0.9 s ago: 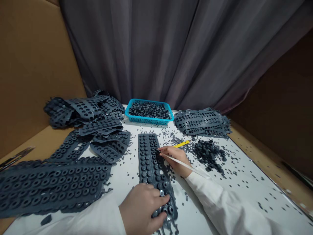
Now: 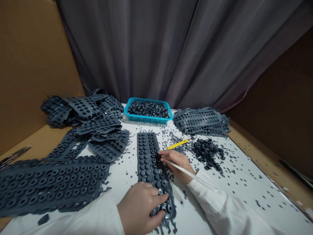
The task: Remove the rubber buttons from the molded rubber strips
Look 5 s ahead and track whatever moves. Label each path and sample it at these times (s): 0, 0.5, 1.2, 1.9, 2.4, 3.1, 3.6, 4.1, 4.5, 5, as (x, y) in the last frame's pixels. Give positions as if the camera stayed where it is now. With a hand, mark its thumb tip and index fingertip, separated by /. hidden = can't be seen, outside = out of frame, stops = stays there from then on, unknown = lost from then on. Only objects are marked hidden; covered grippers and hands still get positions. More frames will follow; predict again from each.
long thin metal tweezers: (188, 173) (190, 179) (194, 176) (194, 190) (199, 193) (199, 200) (203, 191) (202, 201) (200, 206) (200, 193)
left hand: (164, 214)/(169, 197) (164, 214)/(169, 198) (163, 213)/(169, 199) (164, 214)/(169, 198) (163, 214)/(168, 202) (163, 216)/(166, 208) stops
right hand: (163, 161)/(162, 163) (162, 177)/(162, 178) (164, 173)/(165, 175) (164, 177)/(163, 180) (166, 194)/(168, 194) (165, 195)/(165, 193) (168, 188)/(169, 189) (168, 201)/(168, 201) (166, 193)/(164, 194) (169, 200)/(171, 199)

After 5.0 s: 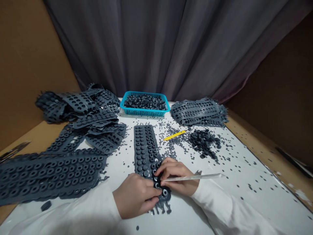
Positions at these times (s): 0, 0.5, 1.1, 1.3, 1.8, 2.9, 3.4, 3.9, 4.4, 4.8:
dark gray molded rubber button strip: (148, 160) (148, 160) (148, 160) (148, 160) (149, 160) (149, 160) (146, 147) stops
long thin metal tweezers: (192, 178) (195, 191) (193, 185) (193, 192) (200, 169) (197, 170) (181, 199) (177, 207) (178, 187) (178, 199)
left hand: (157, 196)/(161, 194) (157, 198)/(161, 197) (157, 197)/(161, 197) (157, 198)/(160, 197) (151, 177)/(157, 172) (141, 125)/(139, 126) (133, 193)/(143, 186) (132, 195)/(143, 186) stops
right hand: (162, 185)/(165, 184) (162, 182)/(160, 182) (162, 189)/(163, 187) (160, 184)/(159, 184) (169, 155)/(168, 157) (167, 163)/(167, 166) (150, 187)/(147, 187) (148, 184)/(146, 187) (150, 179)/(148, 177) (147, 174)/(145, 175)

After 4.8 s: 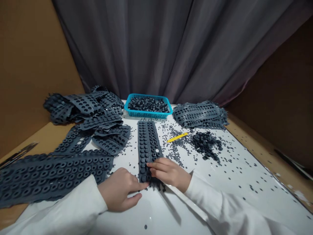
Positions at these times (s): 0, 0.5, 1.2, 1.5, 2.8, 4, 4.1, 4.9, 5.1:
long thin metal tweezers: (184, 198) (181, 174) (180, 172) (177, 169) (174, 157) (173, 158) (173, 161) (171, 148) (168, 156)
right hand: (153, 175)/(151, 176) (156, 169)/(155, 168) (156, 160)/(154, 161) (154, 166)/(152, 166) (153, 157)/(153, 157) (152, 155)/(151, 155) (152, 154)/(150, 155) (151, 147)/(151, 149) (151, 145)/(148, 147)

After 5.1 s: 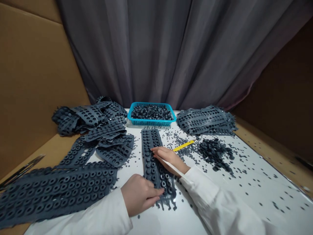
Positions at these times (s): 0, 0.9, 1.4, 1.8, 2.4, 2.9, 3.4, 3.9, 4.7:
dark gray molded rubber button strip: (155, 163) (156, 163) (156, 163) (156, 163) (156, 164) (156, 164) (157, 177) stops
long thin metal tweezers: (174, 168) (178, 154) (177, 162) (176, 156) (175, 161) (174, 154) (178, 143) (176, 157) (175, 157)
left hand: (158, 197)/(165, 192) (158, 197)/(163, 193) (159, 197)/(161, 196) (160, 197)/(161, 196) (162, 198)/(160, 198) (161, 198)/(160, 198) (166, 227)/(164, 224) (159, 200)/(163, 186) unknown
right hand: (155, 156)/(152, 158) (157, 155)/(157, 156) (156, 155)/(154, 156) (156, 152)/(155, 153) (156, 149)/(154, 151) (154, 151)/(153, 152) (156, 144)/(156, 146) (156, 158)/(155, 158) (155, 154)/(155, 156)

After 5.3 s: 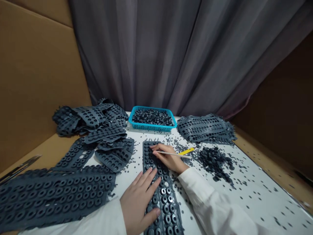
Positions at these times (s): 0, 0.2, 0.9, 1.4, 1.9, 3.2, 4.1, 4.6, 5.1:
long thin metal tweezers: (174, 154) (172, 155) (171, 152) (171, 150) (168, 147) (165, 143) outside outside outside
left hand: (155, 208)/(162, 180) (156, 208)/(161, 179) (156, 207)/(161, 179) (156, 207)/(162, 179) (156, 207)/(162, 179) (156, 207)/(162, 180) outside/(143, 219) outside/(140, 219) outside/(138, 217)
right hand: (153, 152)/(153, 153) (154, 155)/(155, 157) (153, 151)/(153, 153) (154, 146)/(153, 148) (154, 143)/(152, 144) (155, 138)/(153, 138) outside outside outside

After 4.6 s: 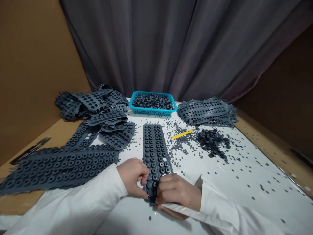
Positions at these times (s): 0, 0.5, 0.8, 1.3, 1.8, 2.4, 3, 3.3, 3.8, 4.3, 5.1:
long thin metal tweezers: (195, 215) (191, 220) (199, 211) (194, 219) (192, 222) (194, 203) (195, 220) (191, 221) (192, 202) (195, 204) (191, 220)
left hand: (145, 199)/(142, 184) (145, 199)/(140, 183) (145, 198)/(140, 182) (147, 200)/(140, 182) (147, 201)/(140, 182) (149, 203)/(140, 183) (148, 203)/(140, 183) (148, 203)/(140, 183) (147, 203)/(140, 183) (149, 200)/(147, 192) (149, 199)/(142, 176)
right hand: (158, 210)/(159, 207) (155, 205)/(159, 204) (159, 208)/(157, 203) (156, 206)/(157, 202) (157, 201)/(158, 200) (161, 211)/(158, 204) (156, 205)/(156, 201) (156, 201)/(156, 198) (158, 205)/(157, 199) (159, 208)/(158, 201) (157, 197)/(157, 199)

